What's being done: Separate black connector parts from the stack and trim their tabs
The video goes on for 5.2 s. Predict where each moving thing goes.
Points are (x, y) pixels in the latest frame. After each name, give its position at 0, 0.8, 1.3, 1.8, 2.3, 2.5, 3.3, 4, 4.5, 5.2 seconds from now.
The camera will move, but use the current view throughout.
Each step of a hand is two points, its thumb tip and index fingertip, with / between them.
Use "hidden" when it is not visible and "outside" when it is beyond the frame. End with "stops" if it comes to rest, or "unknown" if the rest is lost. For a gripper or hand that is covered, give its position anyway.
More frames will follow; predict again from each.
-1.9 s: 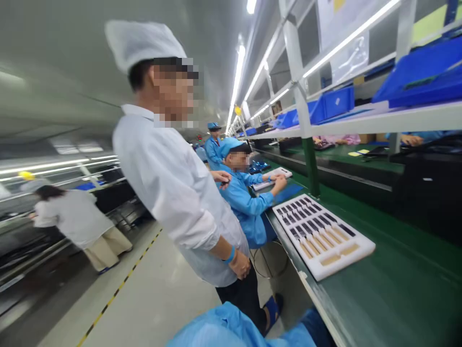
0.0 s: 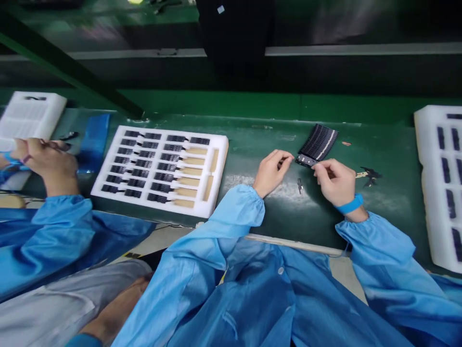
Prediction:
long black plastic connector part: (306, 161) (296, 164) (294, 158) (284, 155) (279, 156) (280, 158) (286, 169) (282, 164) (283, 167) (261, 146)
small black flex strip with paper tabs: (300, 185) (300, 185) (300, 182) (302, 167) (293, 163) (293, 162) (295, 169) (296, 168) (293, 169) (286, 172)
left hand: (291, 160)/(293, 161) (293, 165)/(292, 162) (292, 157)/(283, 152) (291, 159)/(288, 157) (297, 158)/(287, 164) (297, 159)/(288, 166) (282, 169)/(293, 165) (294, 167)/(294, 165) (291, 170)/(290, 170) (275, 144)/(271, 147)
right hand: (317, 166)/(315, 172) (312, 172)/(312, 180) (300, 185)/(299, 179) (306, 164)/(309, 165) (296, 169)/(296, 166) (294, 167)/(296, 168) (294, 167)/(293, 168) (300, 171)/(298, 176) (296, 169)/(294, 171) (289, 172)/(288, 173)

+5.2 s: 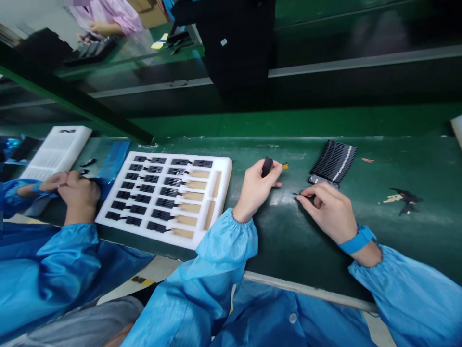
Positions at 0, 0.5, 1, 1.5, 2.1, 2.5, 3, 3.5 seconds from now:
long black plastic connector part: (267, 168) (287, 176) (288, 186) (291, 182) (291, 186) (293, 183) (304, 188) (307, 188)
small black flex strip with paper tabs: (298, 196) (314, 181) (310, 197) (311, 194) (308, 190) (318, 185) (319, 183) hidden
left hand: (283, 165)/(279, 168) (303, 179)/(297, 183) (308, 200)/(303, 181) (308, 194)/(302, 175) (305, 190)/(299, 193) (306, 191)/(302, 180) (309, 192)/(305, 192) (312, 194)/(306, 190)
right hand: (302, 195)/(300, 197) (336, 180)/(328, 181) (318, 185)/(310, 191) (314, 191)/(314, 194) (308, 195)/(311, 184) (318, 187)/(322, 188) (329, 182)/(328, 178) unknown

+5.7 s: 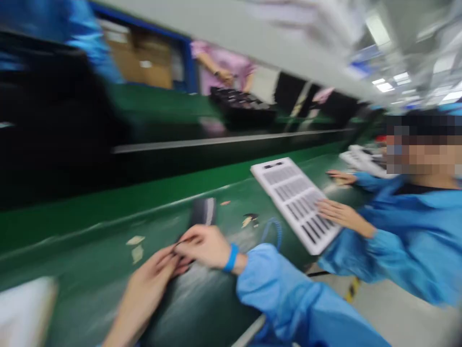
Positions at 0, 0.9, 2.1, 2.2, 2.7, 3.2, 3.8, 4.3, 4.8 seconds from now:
right hand: (166, 260)/(180, 248) (190, 250)/(196, 245) (189, 253)/(195, 249) (189, 252)/(195, 249) (189, 253)/(195, 249) (188, 253)/(195, 249) (190, 252)/(195, 249) (193, 250)/(198, 248) (196, 241)/(198, 231)

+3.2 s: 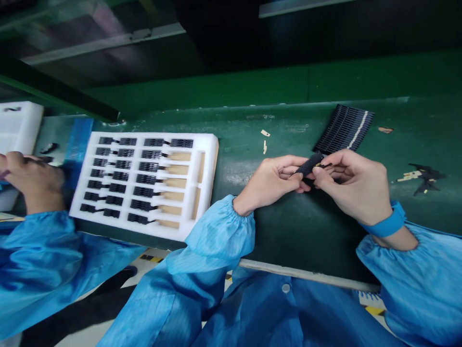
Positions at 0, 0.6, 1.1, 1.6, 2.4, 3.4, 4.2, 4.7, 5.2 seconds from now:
long black plastic connector part: (310, 165) (310, 166) (312, 168) (307, 168) (308, 169) (308, 171) (311, 168) (312, 167) (313, 174)
left hand: (309, 180)/(316, 167) (310, 179)/(316, 167) (315, 179)/(316, 169) (315, 171)/(306, 170) (315, 177)/(307, 170) (307, 179)/(313, 167) (320, 174)/(306, 165) (316, 175)/(310, 167) (320, 176)/(317, 170)
right hand: (313, 171)/(321, 171) (315, 171)/(323, 172) (318, 170)/(326, 173) (330, 163)/(339, 151) (319, 169)/(321, 173) (320, 170)/(324, 172) (320, 165)/(324, 165) (320, 164)/(327, 168) (326, 170)/(328, 168)

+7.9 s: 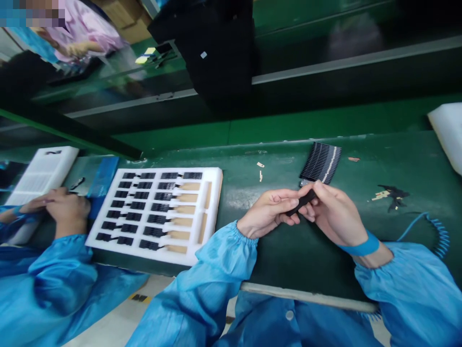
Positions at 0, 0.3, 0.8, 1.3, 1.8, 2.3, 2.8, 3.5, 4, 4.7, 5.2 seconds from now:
long black plastic connector part: (302, 201) (286, 202) (297, 173) (309, 140) stops
small black flex strip with paper tabs: hidden hidden hidden hidden hidden (392, 188) (365, 188) (298, 190) (288, 193) stops
long black plastic connector part: hidden hidden hidden hidden hidden (284, 191) (286, 193) (278, 190) (273, 187) (274, 192) (276, 195)
left hand: (302, 202)/(308, 197) (300, 198)/(303, 194) (278, 176)/(290, 182) (255, 187)/(264, 187) (235, 195)/(239, 194) (295, 190)/(299, 192) (297, 191)/(300, 193) (296, 190)/(297, 189) (287, 187)/(288, 183) unknown
right hand: (311, 184)/(301, 195) (299, 196)/(296, 188) (313, 175)/(313, 172) unknown

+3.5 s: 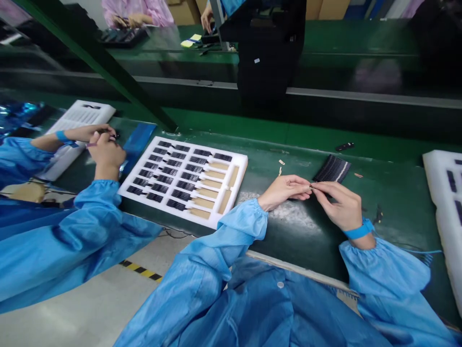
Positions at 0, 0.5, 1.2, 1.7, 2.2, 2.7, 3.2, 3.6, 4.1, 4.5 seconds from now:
small black flex strip with paper tabs: (312, 186) (302, 188) (303, 188) (304, 188) (303, 189) (303, 185) (302, 191) (300, 191) (299, 192) (296, 188)
long black plastic connector part: (293, 184) (289, 181) (289, 185) (290, 188) (290, 188) (272, 172) (287, 186) (287, 185) (288, 187) (270, 169)
left hand: (311, 185)/(309, 187) (301, 183)/(302, 181) unknown
right hand: (317, 190)/(312, 188) (300, 189)/(302, 192) unknown

